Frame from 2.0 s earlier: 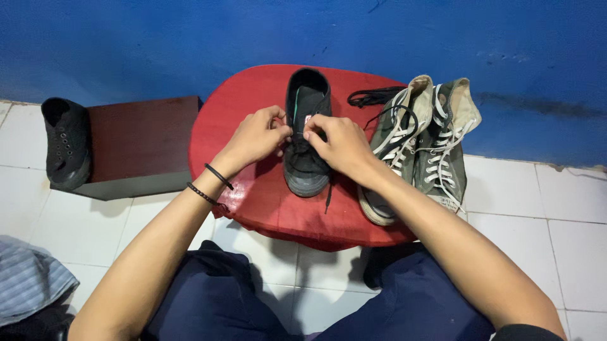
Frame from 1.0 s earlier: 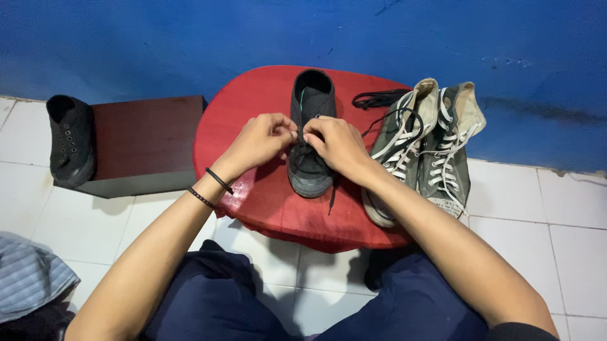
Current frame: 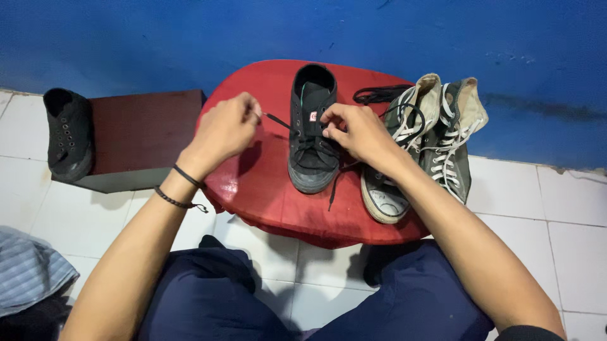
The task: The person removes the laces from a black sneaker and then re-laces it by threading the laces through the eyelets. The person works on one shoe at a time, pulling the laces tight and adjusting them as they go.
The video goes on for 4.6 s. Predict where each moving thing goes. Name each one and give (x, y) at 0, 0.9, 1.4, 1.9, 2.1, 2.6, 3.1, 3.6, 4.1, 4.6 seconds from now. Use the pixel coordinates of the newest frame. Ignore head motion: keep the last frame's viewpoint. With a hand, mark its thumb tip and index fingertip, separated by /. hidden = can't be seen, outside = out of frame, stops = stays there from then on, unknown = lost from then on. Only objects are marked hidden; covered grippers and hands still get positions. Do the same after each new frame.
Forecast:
black shoelace: (286, 127) (263, 123) (284, 139) (297, 138) (292, 131) (285, 127) (269, 114) (250, 110) (266, 134) (284, 121)
left hand: (253, 112)/(254, 113) (195, 107)/(190, 109) (268, 128)/(267, 120) (291, 127)/(284, 134) (272, 117)/(273, 124) (257, 105)/(256, 116) (223, 85)/(228, 96) (153, 70)/(165, 76) (215, 91)/(210, 95) (286, 133)/(258, 104)
right hand: (326, 133)/(325, 121) (330, 118)/(331, 119) (324, 124)/(322, 124) (321, 125)/(319, 123) (322, 123)/(320, 124) (325, 122)/(325, 119) (322, 127)/(321, 123) (319, 129)/(319, 125) (319, 130)/(316, 121) (320, 123)/(313, 121)

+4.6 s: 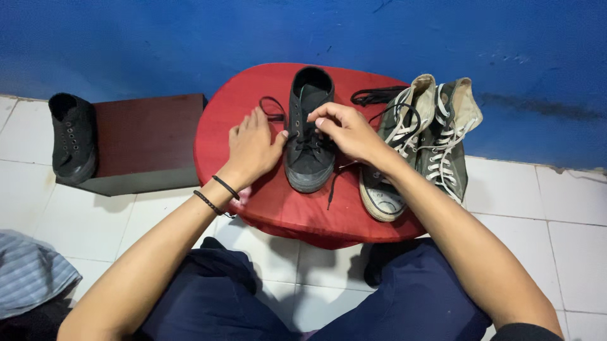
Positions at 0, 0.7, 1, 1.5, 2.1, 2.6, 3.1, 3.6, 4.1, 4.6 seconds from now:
black shoelace: (283, 121) (296, 138) (289, 132) (278, 123) (273, 121) (278, 130) (304, 145) (303, 145) stops
left hand: (285, 133)/(257, 104) (294, 132)/(291, 133) (277, 123)/(279, 121) (261, 109)/(261, 106) (248, 101)/(248, 99) (259, 124)/(259, 109) (296, 139)/(293, 133) (292, 131)/(287, 134) stops
right hand: (318, 122)/(311, 121) (318, 124)/(312, 120) (318, 132)/(311, 120) (318, 136)/(310, 122) (325, 130)/(318, 118) (326, 133)/(325, 125) (314, 146)/(319, 141) (317, 140)/(321, 136) (309, 136)/(311, 134) (307, 129)/(310, 133)

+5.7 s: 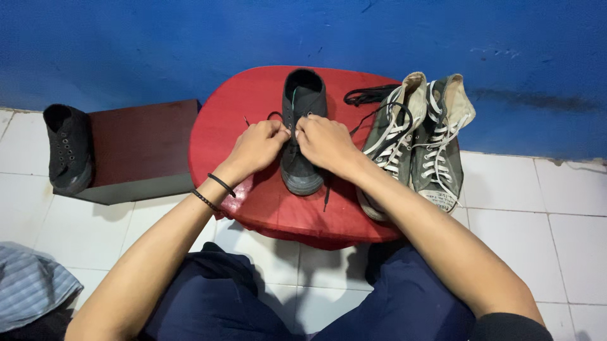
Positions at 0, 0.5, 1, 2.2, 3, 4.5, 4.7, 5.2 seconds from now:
black shoelace: (294, 143) (295, 143) (298, 146) (266, 110) (229, 77) (280, 137) (290, 156) (287, 176)
left hand: (286, 132)/(281, 139) (287, 135)/(281, 146) (289, 134)/(280, 145) (233, 74)/(237, 97) (101, 18)/(139, 43) (261, 131)/(254, 124) (269, 148)/(263, 119) (300, 205)/(283, 231)
right hand: (299, 132)/(302, 133) (305, 125)/(308, 122) (314, 127)/(316, 121) (319, 119)/(315, 120) (318, 115)/(313, 122) (283, 176)/(291, 178) (281, 187)/(294, 189) (299, 238)/(319, 235)

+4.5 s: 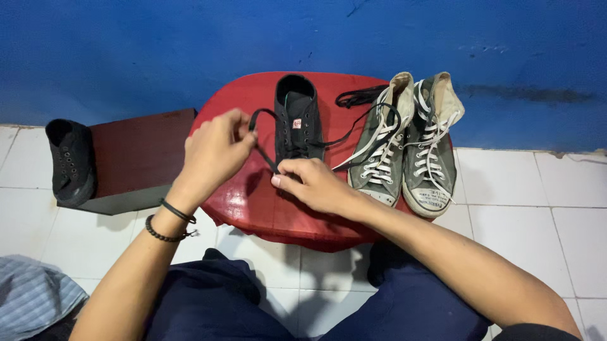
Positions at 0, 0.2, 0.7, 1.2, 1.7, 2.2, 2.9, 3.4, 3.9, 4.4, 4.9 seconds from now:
black shoelace: (270, 142) (281, 160) (279, 180) (268, 193) (296, 160) (299, 141) (306, 144) stops
left hand: (251, 136)/(244, 129) (260, 153)/(252, 125) (292, 209)/(277, 235) (259, 206)/(246, 215) (289, 162)/(292, 150) (288, 133)/(286, 134) (298, 125)/(296, 124) (298, 127)/(296, 126) (297, 126)/(294, 126) (303, 130)/(303, 130) (303, 131)/(303, 131)
right hand: (274, 181)/(284, 182) (273, 191)/(287, 193) (293, 242)/(313, 238) (301, 234)/(306, 233) (299, 167)/(304, 155) (311, 130)/(306, 115) (317, 129)/(313, 110) (317, 130)/(314, 109) (318, 131)/(315, 108) (318, 131)/(315, 109) (313, 136)/(317, 130)

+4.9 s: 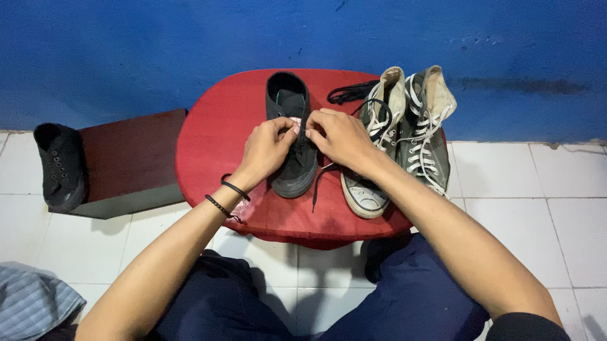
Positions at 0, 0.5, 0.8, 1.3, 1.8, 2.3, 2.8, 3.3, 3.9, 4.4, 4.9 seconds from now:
black shoelace: (302, 143) (315, 132) (327, 119) (303, 145) (302, 144) (325, 113) (339, 108) (303, 141) (316, 122) (326, 115) (328, 113)
left hand: (297, 128)/(297, 129) (292, 130)/(286, 132) (289, 131)/(283, 133) (290, 132)/(285, 132) (289, 132)/(284, 132) (285, 131)/(279, 134) (279, 128)/(271, 130) (281, 125)/(276, 128) (273, 122)/(269, 123) (275, 131)/(285, 120) (280, 144)/(293, 132)
right hand: (307, 133)/(311, 127) (332, 120)/(338, 117) (360, 103)/(365, 100) (304, 136)/(307, 126) (305, 130)/(311, 131) (353, 96)/(357, 92) (402, 76)/(410, 75) (306, 129)/(309, 119) (327, 115)/(332, 113) (346, 104)/(350, 104) (352, 101)/(356, 100)

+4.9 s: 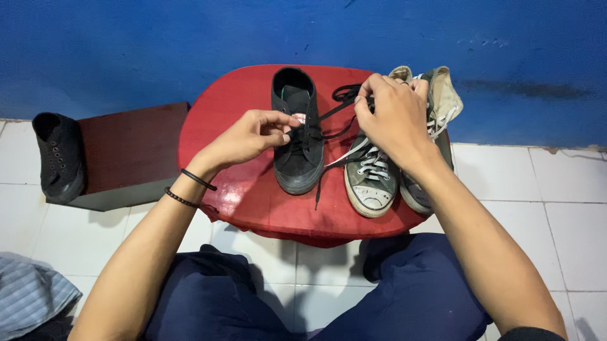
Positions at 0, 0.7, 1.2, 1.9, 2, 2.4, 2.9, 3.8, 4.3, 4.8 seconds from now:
black shoelace: (336, 111) (339, 107) (343, 106) (345, 106) (346, 106) (318, 136) (308, 141) (316, 133) (316, 130) (324, 132)
left hand: (285, 140)/(298, 129) (287, 126)/(292, 115) (291, 127)/(281, 126) (289, 133)/(283, 129) (291, 132)/(285, 130) (293, 129)/(291, 121) (296, 128)/(294, 123) (298, 129)/(295, 126) (277, 132)/(298, 117) (283, 129)/(298, 114)
right hand: (360, 99)/(365, 99) (375, 88)/(378, 91) (382, 88)/(388, 90) (393, 80)/(399, 84) (395, 80)/(402, 82) (333, 121)/(331, 104) (313, 130)/(314, 122) (323, 118)/(330, 126) (323, 115)/(334, 122) (337, 132)/(361, 141)

